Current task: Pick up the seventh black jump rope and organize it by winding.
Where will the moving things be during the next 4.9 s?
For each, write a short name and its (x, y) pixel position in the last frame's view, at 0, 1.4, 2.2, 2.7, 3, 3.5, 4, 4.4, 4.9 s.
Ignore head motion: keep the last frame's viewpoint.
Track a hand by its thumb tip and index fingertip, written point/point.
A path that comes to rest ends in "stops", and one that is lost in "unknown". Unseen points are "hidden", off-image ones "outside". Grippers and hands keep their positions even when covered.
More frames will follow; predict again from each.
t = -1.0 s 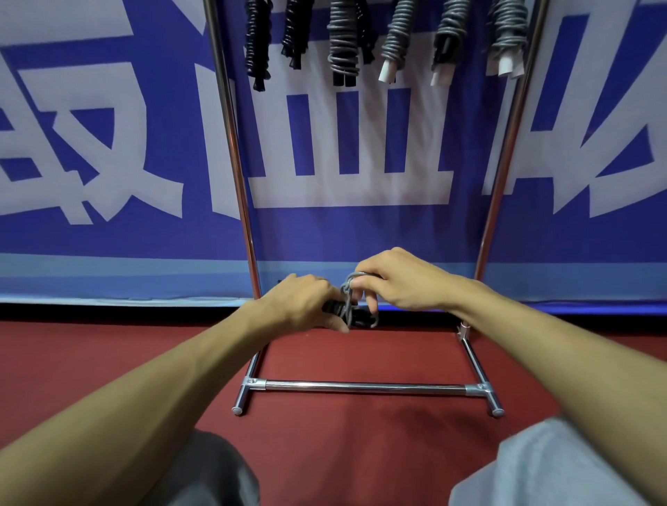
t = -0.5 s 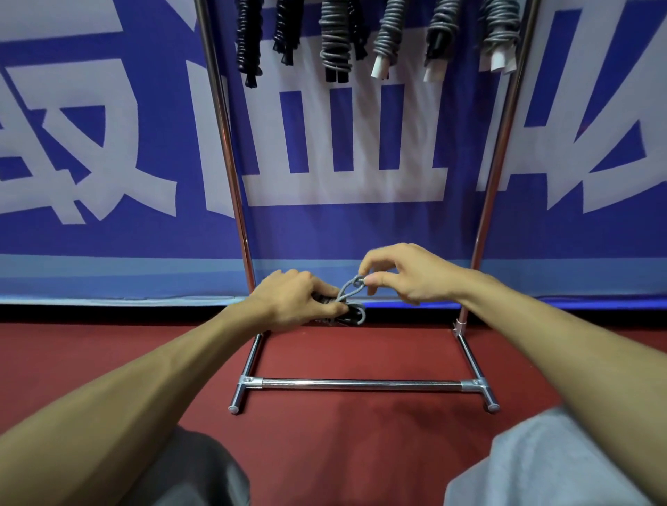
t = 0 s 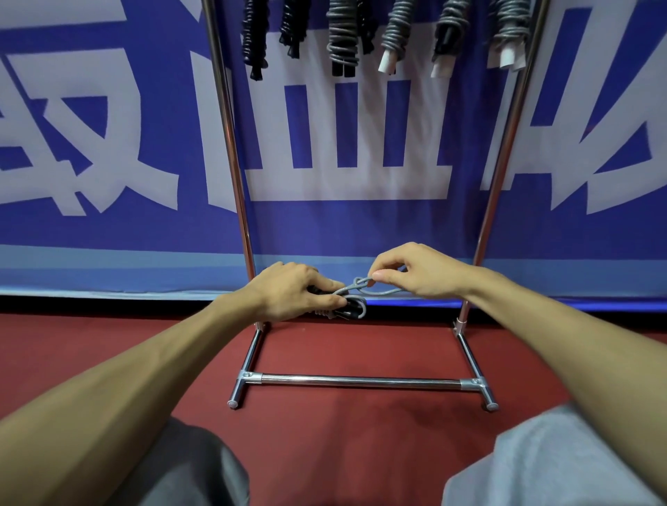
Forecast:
gray jump rope with black handles: (331, 307) (314, 281) (323, 272) (318, 266) (318, 265) (319, 258) (345, 251) (329, 270) (309, 287)
left hand: (348, 296)/(357, 293) (331, 240)/(341, 259) (335, 234)/(343, 243) (334, 227)/(337, 236) (331, 223)/(338, 234) (325, 221)/(334, 213) (340, 251)/(363, 227) (337, 276)/(344, 258) (320, 258)/(342, 272)
right hand: (371, 274)/(368, 287) (350, 238)/(351, 242) (355, 226)/(338, 190) (343, 205)/(340, 184) (330, 212)/(332, 196) (337, 221)/(347, 219) (349, 245)/(354, 235) (336, 255)/(349, 266) (331, 189)/(344, 209)

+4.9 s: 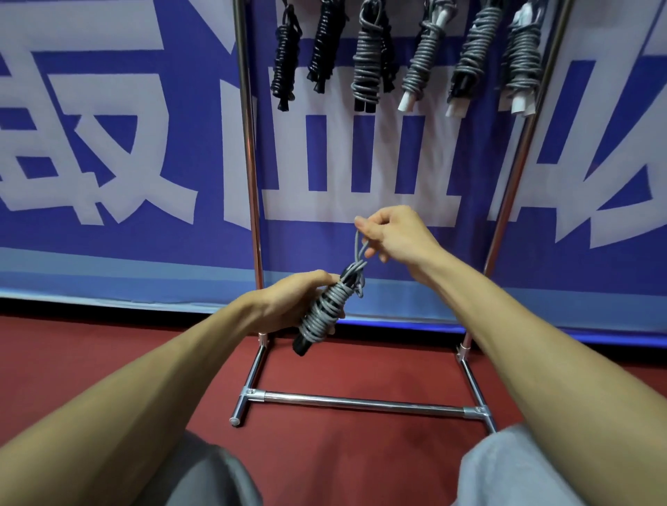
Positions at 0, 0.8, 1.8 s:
gray jump rope with black handles: (327, 310) (329, 177) (325, 11)
left hand: (339, 283)/(358, 297) (331, 52)/(336, 74) outside
right hand: (352, 218)/(364, 238) (357, 21)/(364, 57) outside

